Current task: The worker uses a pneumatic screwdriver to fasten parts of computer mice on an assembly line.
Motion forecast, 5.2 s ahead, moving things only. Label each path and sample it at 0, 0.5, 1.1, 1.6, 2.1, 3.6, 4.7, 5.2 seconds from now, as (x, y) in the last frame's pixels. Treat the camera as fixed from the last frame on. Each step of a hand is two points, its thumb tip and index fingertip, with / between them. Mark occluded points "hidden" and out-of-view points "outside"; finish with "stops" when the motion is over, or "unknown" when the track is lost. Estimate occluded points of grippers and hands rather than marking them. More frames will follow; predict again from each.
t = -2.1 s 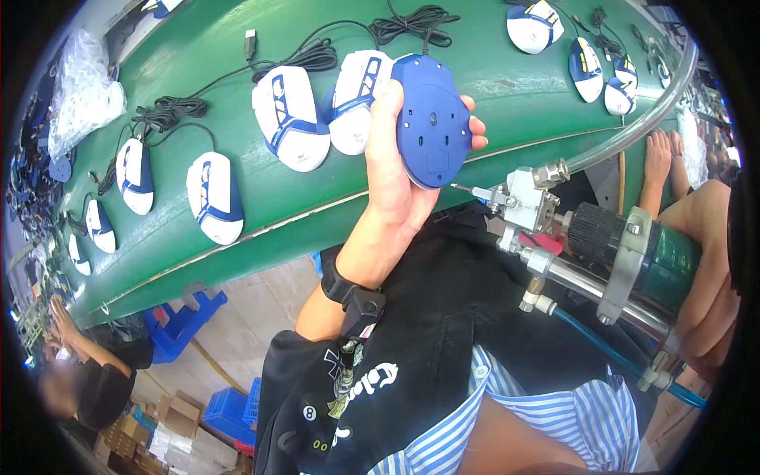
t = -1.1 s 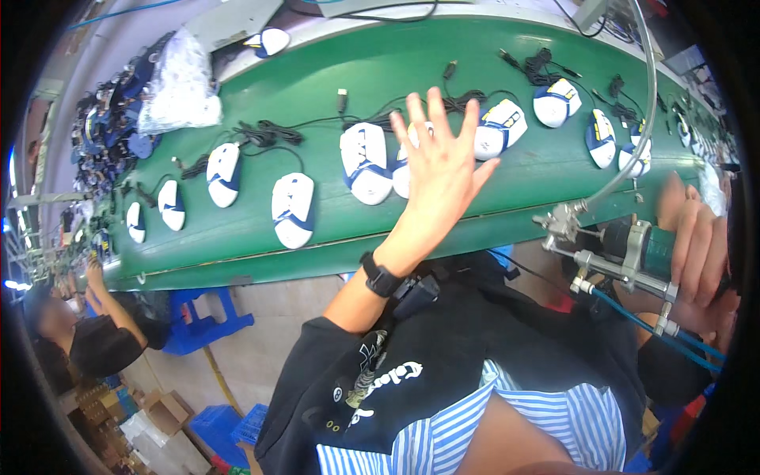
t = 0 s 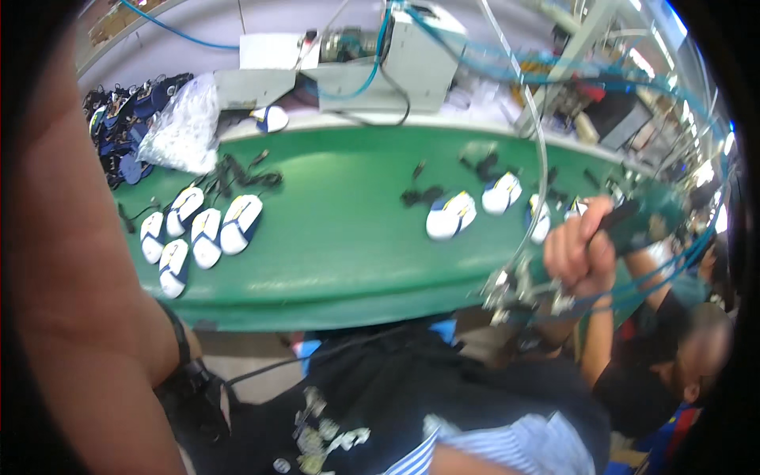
pneumatic screwdriver: (564, 261) (554, 275) (544, 287) (518, 284) (512, 272) (499, 260) (474, 256) (432, 242)
white and blue wired mouse: (241, 222) (241, 222) (241, 222) (253, 216) (331, 234) (381, 281) (368, 293) (363, 295)
right hand: (607, 240)/(592, 229) (593, 287)/(579, 270) (592, 260)/(583, 248) (563, 249)/(554, 238) (524, 215)/(522, 194) (606, 210)/(604, 185) (572, 186)/(580, 166) (512, 206)/(521, 179)

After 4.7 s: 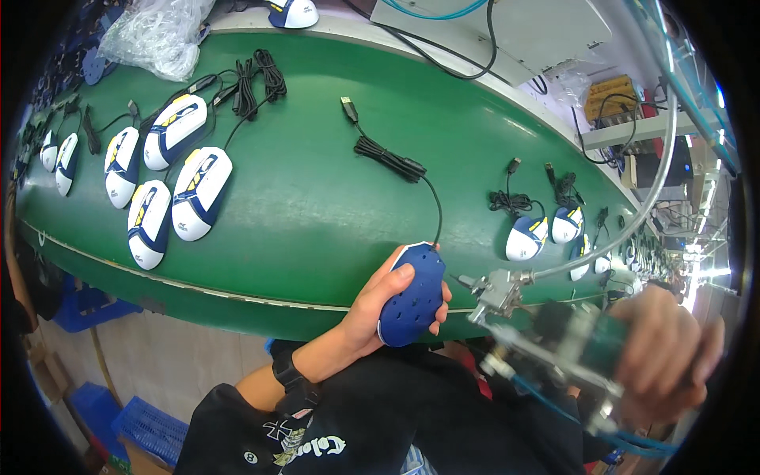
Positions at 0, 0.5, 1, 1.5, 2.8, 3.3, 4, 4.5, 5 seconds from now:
pneumatic screwdriver: (576, 338) (561, 330) (529, 333) (508, 392) (456, 418) (551, 425) (477, 378) (527, 438) (516, 434)
white and blue wired mouse: (411, 294) (407, 298) (403, 302) (399, 291) (380, 283) (374, 282) (362, 281) (374, 248) (451, 224)
white and blue wired mouse: (201, 192) (201, 192) (201, 192) (201, 192) (201, 192) (201, 192) (201, 192) (201, 192) (210, 176)
left hand: (406, 266)/(436, 253) (397, 263)/(431, 254) (393, 266)/(425, 256) (382, 251)/(417, 247) (352, 238)/(400, 231) (345, 238)/(393, 231) (327, 234)/(383, 232) (385, 243)/(373, 195) (234, 186)/(218, 132)
right hand: (691, 368)/(701, 338) (672, 411)/(685, 367) (660, 417)/(666, 392) outside/(643, 446) outside unknown

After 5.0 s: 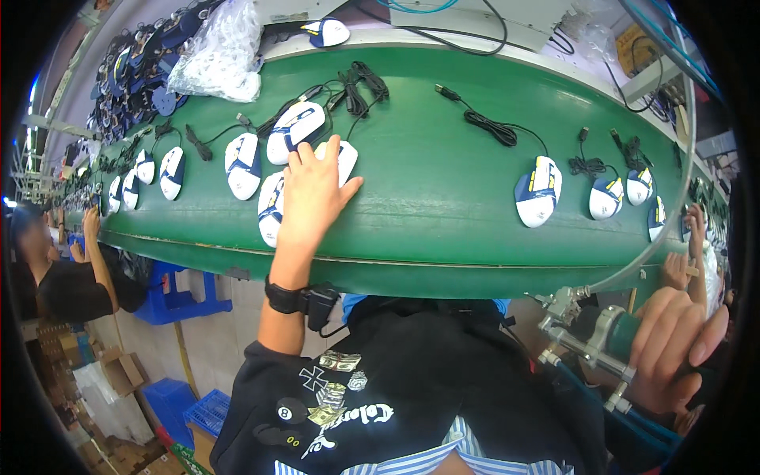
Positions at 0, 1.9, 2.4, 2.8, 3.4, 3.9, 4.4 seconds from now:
pneumatic screwdriver: (606, 332) (495, 195) (436, 185) (427, 193) (401, 260) (404, 284) (416, 288)
white and blue wired mouse: (334, 170) (411, 235) (406, 236) (401, 238) (394, 232) (386, 235) (382, 229)
left hand: (354, 177)/(335, 134) (395, 194)/(433, 203) (393, 193)/(421, 207) (388, 193)/(416, 209) (374, 187)/(414, 203) (369, 191)/(408, 208) (360, 185)/(404, 204)
right hand: (684, 398)/(694, 347) (697, 170)/(659, 222) (623, 152)/(574, 110) (590, 179)/(576, 172) (470, 411)/(559, 312) (455, 452)/(526, 385) (447, 471)/(530, 402)

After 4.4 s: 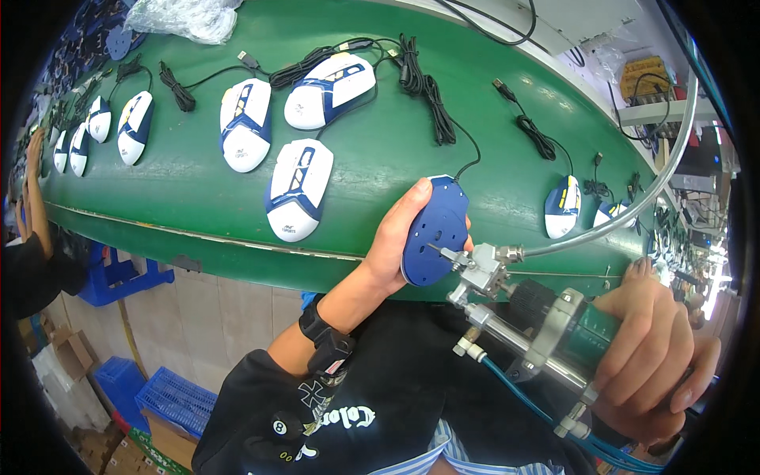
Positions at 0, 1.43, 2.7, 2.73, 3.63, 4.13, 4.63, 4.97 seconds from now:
pneumatic screwdriver: (558, 323) (510, 316) (509, 325) (531, 346) (440, 367) (602, 401) (621, 390) (625, 391)
white and blue wired mouse: (436, 230) (426, 238) (391, 232) (397, 235) (390, 225) (437, 194) (513, 174) (513, 174)
white and blue wired mouse: (329, 90) (329, 90) (329, 90) (329, 90) (329, 90) (329, 90) (337, 81) (341, 78)
left hand: (420, 178)/(461, 204) (408, 182)/(444, 207) (366, 178)/(417, 207) (373, 176)/(424, 207) (361, 167)/(414, 199) (446, 184)/(429, 147) (340, 109)/(344, 59) (335, 106)/(351, 56)
right hand: (640, 439)/(674, 388) (589, 466)/(612, 443) (600, 444)/(618, 424) (611, 467)/(626, 444) outside unknown

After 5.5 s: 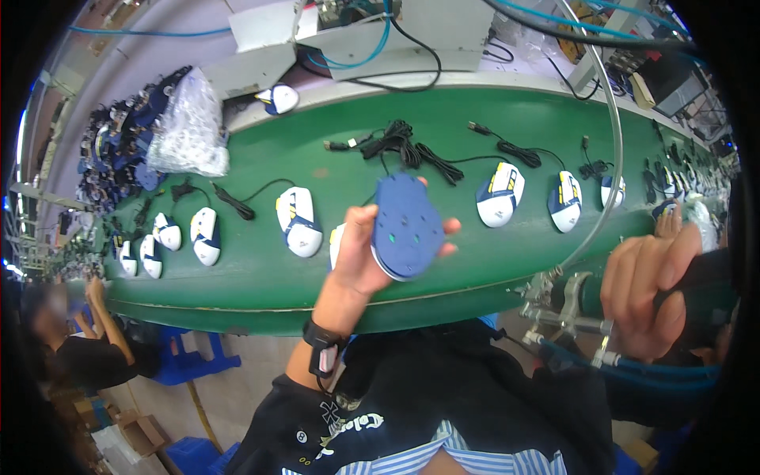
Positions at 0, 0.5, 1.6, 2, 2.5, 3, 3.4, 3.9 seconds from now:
pneumatic screwdriver: (584, 299) (510, 241) (574, 273) (476, 241) (433, 244) (476, 318) (452, 306) (519, 354)
white and blue wired mouse: (406, 227) (413, 270) (421, 270) (400, 273) (399, 280) (396, 276) (394, 277) (389, 277)
left hand: (371, 196)/(422, 180) (408, 247)/(441, 227) (393, 247)/(427, 234) (394, 243)/(433, 235) (392, 247)/(433, 239) (385, 239)/(424, 234) (382, 240)/(423, 236) (377, 239)/(417, 235)
right hand: (671, 305)/(666, 260) (646, 226)/(638, 169) (719, 306)/(718, 270) (593, 233)/(593, 190) (504, 249)/(525, 207) (575, 440)/(600, 343) (526, 407)/(572, 329) outside/(637, 429)

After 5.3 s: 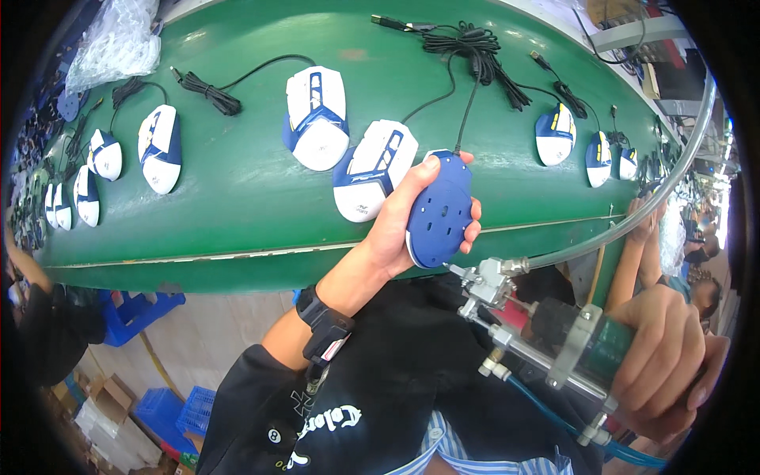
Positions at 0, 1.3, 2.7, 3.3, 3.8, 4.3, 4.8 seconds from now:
pneumatic screwdriver: (578, 338) (616, 336) (645, 271) (583, 209) (571, 219) (632, 274) (573, 233)
white and blue wired mouse: (439, 209) (500, 126) stops
white and blue wired mouse: (373, 170) (392, 145) (419, 212) (390, 210) (383, 220) (380, 219) (375, 225)
left hand: (430, 158)/(467, 161) (418, 172)/(402, 98) (406, 183)/(436, 157) (373, 183)/(424, 155) (364, 194)/(422, 162) (366, 192)/(422, 165) (361, 203)/(419, 172)
right hand: (645, 431)/(666, 406) (677, 379)/(686, 344) unknown

